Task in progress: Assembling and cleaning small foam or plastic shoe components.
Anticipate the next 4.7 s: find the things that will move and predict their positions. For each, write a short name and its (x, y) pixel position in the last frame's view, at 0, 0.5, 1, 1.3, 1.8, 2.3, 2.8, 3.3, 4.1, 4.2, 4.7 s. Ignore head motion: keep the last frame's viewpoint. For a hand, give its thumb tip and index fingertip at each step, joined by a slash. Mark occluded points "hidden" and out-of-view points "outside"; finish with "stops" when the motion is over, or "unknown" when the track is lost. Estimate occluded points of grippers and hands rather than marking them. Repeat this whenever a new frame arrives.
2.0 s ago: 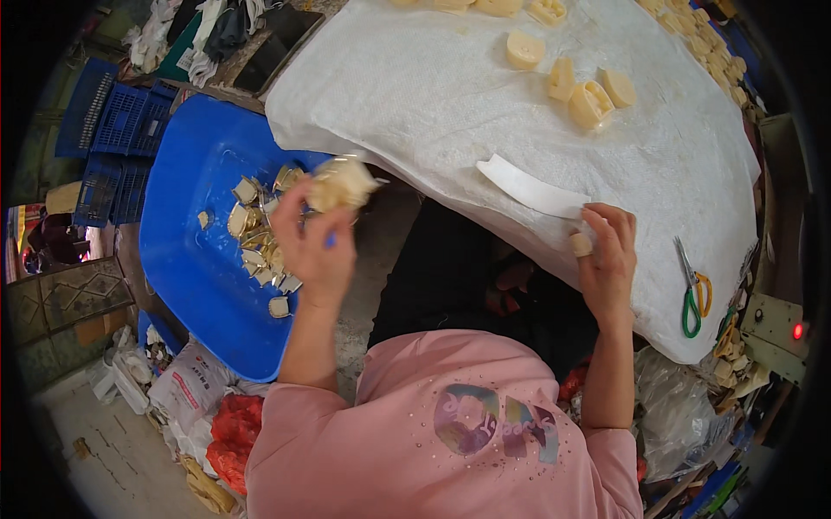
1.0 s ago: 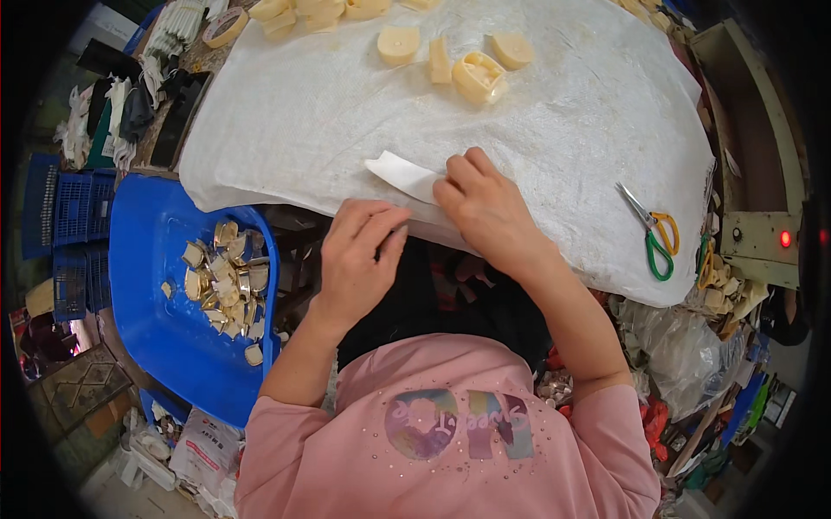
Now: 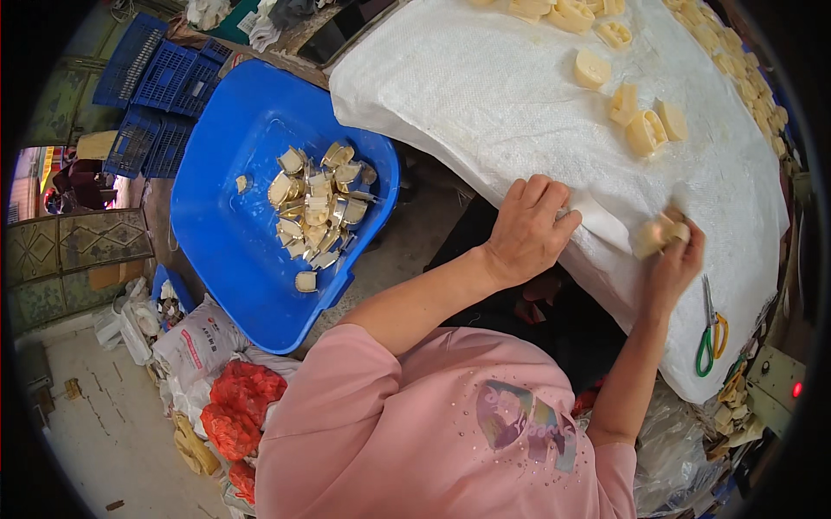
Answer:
cream plastic heel block: (648, 132) (648, 132) (643, 128) (660, 127) (690, 254) (709, 310) (659, 312) (649, 302) (633, 290) (632, 294) (635, 286)
white-backed gold wrapping strip: (593, 217) (605, 206) (622, 149) (644, 177) (625, 183) (606, 232) (623, 258) (621, 265) (613, 270) (612, 274) (626, 273)
left hand: (563, 226)/(570, 218) (597, 230)/(595, 232) (611, 123)/(617, 129) (642, 156)/(630, 141) (623, 146)/(635, 158) (608, 224)/(619, 221) (627, 256)/(649, 255) (628, 267)/(645, 260) (608, 264)/(608, 264) (609, 272)/(606, 267) (615, 303)/(626, 267)
right hand: (679, 231)/(679, 217) (650, 249)/(660, 238) (653, 170)/(647, 130) (657, 150)/(666, 129) (684, 264)/(700, 241) (692, 325)/(726, 309) (644, 309)/(680, 306) (629, 305)/(666, 296) (616, 329)/(632, 296) (614, 329)/(631, 298) (620, 311)/(634, 289)

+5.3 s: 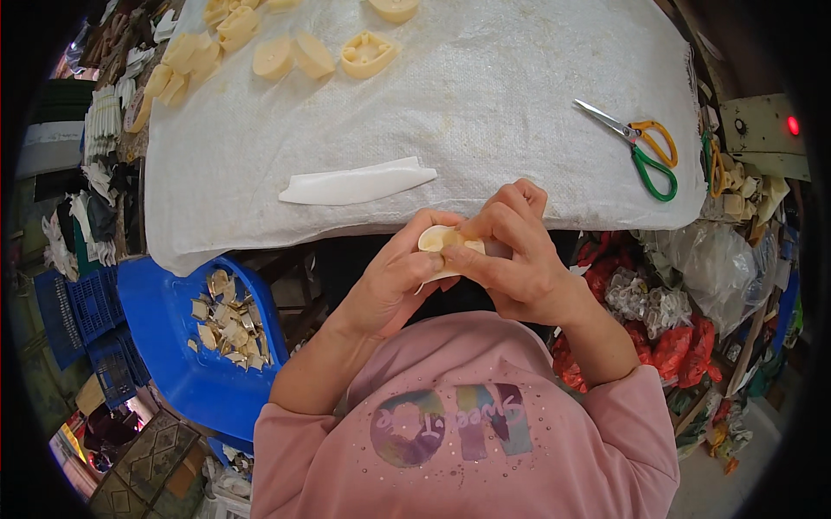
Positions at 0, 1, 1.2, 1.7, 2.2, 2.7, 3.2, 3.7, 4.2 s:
cream plastic heel block: (445, 248) (447, 246) (446, 249) (458, 254) (467, 269) (464, 242) (439, 238) (482, 289) (462, 263)
white-backed gold wrapping strip: (427, 237) (429, 239) (431, 241) (438, 239) (448, 254) (445, 226) (471, 206) (494, 237) (471, 235)
left hand: (441, 256)/(465, 223) (423, 255)/(421, 248) (421, 250)/(420, 254) (433, 257)/(431, 233) (452, 246)/(440, 251) (464, 265)/(445, 254) (422, 251)/(419, 263) (454, 308)/(467, 327) (450, 291)/(444, 301)
right hand: (466, 272)/(447, 260) (473, 262)/(452, 240) (480, 267)/(455, 244) (480, 266)/(460, 240) (477, 274)/(461, 248) (481, 259)/(459, 247) (511, 251)/(511, 214) (521, 204)/(498, 206) (525, 235)/(499, 232)

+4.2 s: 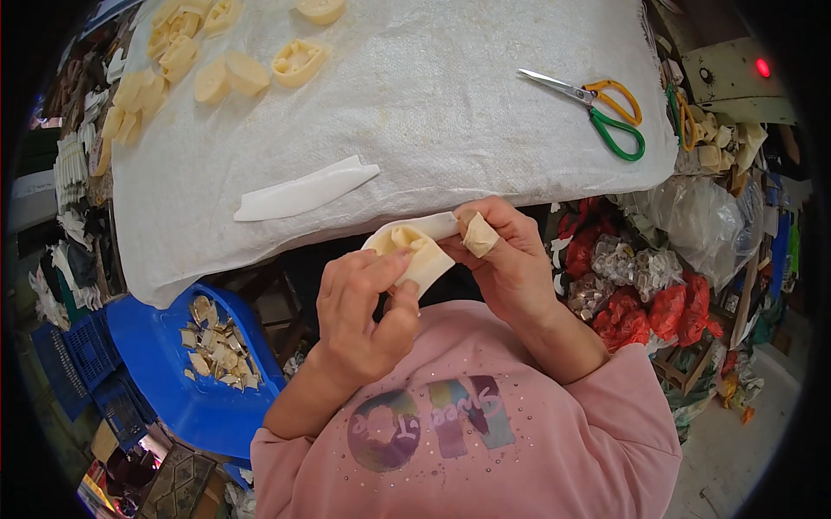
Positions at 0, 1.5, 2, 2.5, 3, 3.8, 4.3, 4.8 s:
cream plastic heel block: (414, 257) (409, 237) (425, 232) (419, 232) (433, 247) (438, 252) (451, 250) (443, 236)
white-backed gold wrapping strip: (418, 227) (413, 230) (428, 222) (423, 224) (430, 235) (442, 254) (457, 227) (443, 196)
left hand: (407, 287)/(399, 299) (405, 262)/(391, 257) (418, 250)/(402, 255) (413, 248)/(409, 249) (428, 256)/(409, 245) (416, 249)/(406, 238) (446, 279)/(428, 271) (400, 234)/(362, 160)
right hand: (476, 218)/(449, 219) (474, 232)/(458, 169) (453, 227)/(456, 212) (450, 233)/(443, 220) (448, 236)/(448, 225) (486, 193)/(462, 167) (470, 250)/(427, 191) (454, 269)/(449, 152)

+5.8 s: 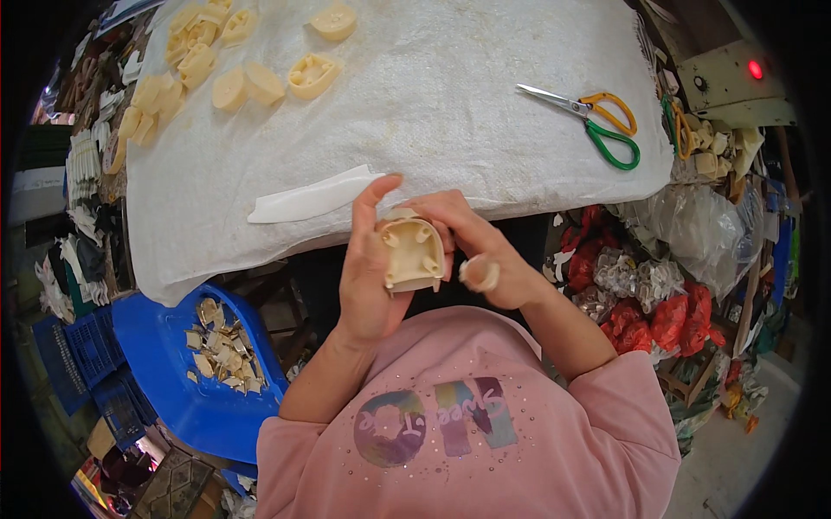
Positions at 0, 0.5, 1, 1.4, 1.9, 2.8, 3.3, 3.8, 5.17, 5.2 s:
cream plastic heel block: (412, 253) (438, 268) (414, 240) (418, 246) (422, 252) (413, 217) (419, 231) (416, 239) (416, 234) (416, 232)
white-backed gold wrapping strip: (410, 219) (409, 213) (408, 208) (412, 218) (402, 223) (391, 191) (406, 191) (399, 208) (411, 208) (412, 203)
left hand: (372, 220)/(400, 180) (401, 235)/(416, 177) (379, 214)/(392, 170) (382, 219)/(398, 201) (394, 235)/(394, 194) (410, 234)/(384, 164) (394, 234)/(398, 180) (396, 229)/(411, 183) (411, 250)/(399, 195) (409, 245)/(398, 194)
right hand: (439, 280)/(413, 212) (430, 240)/(418, 242) (432, 236)/(404, 186) (423, 245)/(409, 208) (429, 235)/(407, 215) (440, 220)/(405, 174) (451, 186)/(411, 177) (427, 206)/(402, 203) (433, 202)/(414, 198) (435, 199)/(413, 195)

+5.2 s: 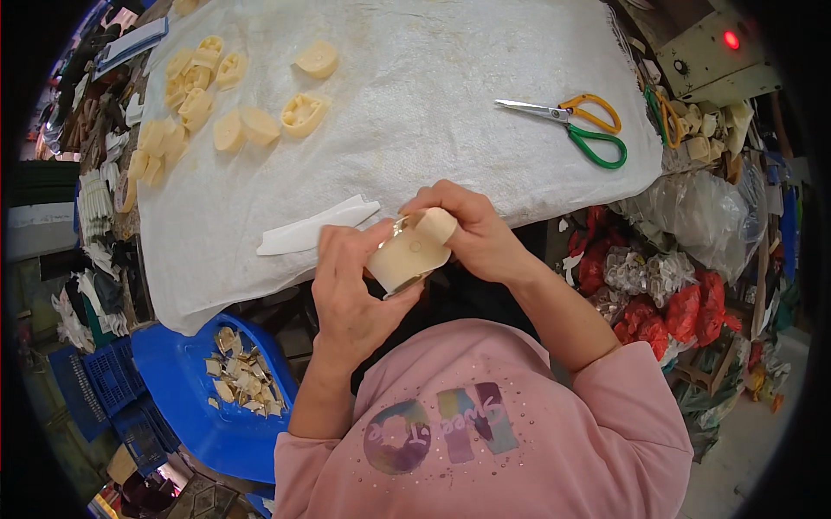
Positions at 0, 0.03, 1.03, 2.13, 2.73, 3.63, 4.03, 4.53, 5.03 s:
cream plastic heel block: (408, 254) (408, 252) (402, 238) (437, 241) (441, 256) (441, 261) (440, 258) (421, 260) (406, 270)
white-backed gold wrapping strip: (401, 231) (402, 226) (406, 207) (420, 229) (420, 246) (429, 240) (420, 266) (396, 266) (385, 279)
left hand: (407, 270)/(388, 221) (405, 265)/(386, 220) (417, 255)/(400, 215) (396, 259)/(421, 217) (421, 271)/(409, 262) (416, 267)/(420, 275) (429, 267)/(402, 234) (407, 278)/(393, 248) (398, 282)/(379, 255)
right hand: (420, 224)/(404, 221) (421, 221)/(402, 218) (408, 239)/(401, 192) (453, 206)/(430, 188) (451, 225)/(440, 235) (452, 265)/(431, 227) (454, 259)/(420, 216) (448, 242)/(416, 221) (421, 264)/(389, 245)

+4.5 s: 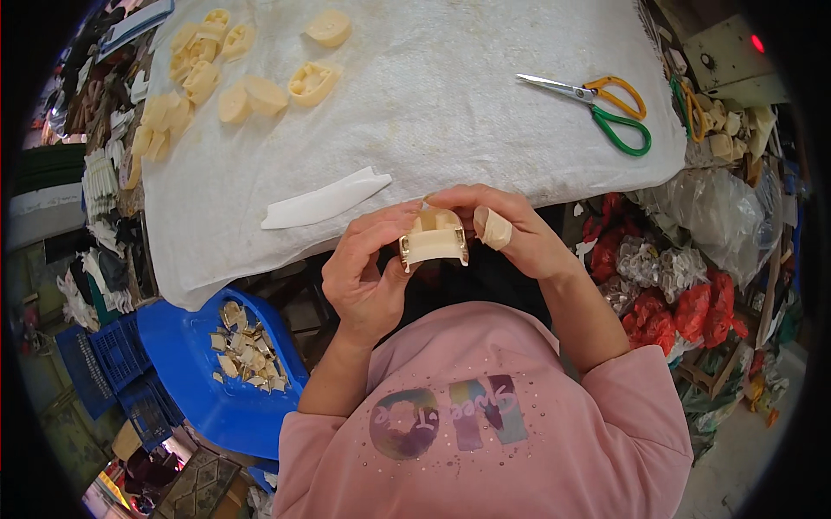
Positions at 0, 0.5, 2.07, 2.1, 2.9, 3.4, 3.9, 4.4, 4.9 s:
cream plastic heel block: (434, 239) (417, 248) (248, 316) (250, 316) (296, 289) (444, 184) (442, 170) (431, 170) (429, 172)
white-backed gold wrapping strip: (408, 244) (395, 258) (253, 313) (255, 314) (286, 295) (442, 165) (442, 155) (434, 155) (430, 156)
scissors with green and yellow handles: (591, 97) (591, 97) (591, 97) (591, 97) (604, 99) (601, 109) (594, 157) (563, 135) (553, 145)
left hand: (419, 258)/(404, 225) (408, 261)/(390, 232) (247, 323)/(237, 305) (248, 329)/(238, 308) (309, 311)/(283, 288) (448, 214)/(439, 189) (429, 201)/(449, 175) (428, 199)/(441, 182) (428, 199)/(438, 185)
right hand: (464, 221)/(430, 197) (434, 243)/(400, 221) (370, 223)/(349, 201) (371, 221)/(350, 198) (625, 113)/(621, 84) (608, 136)/(615, 95) (593, 165)/(576, 114) (543, 160)/(522, 97) (528, 161)/(510, 98)

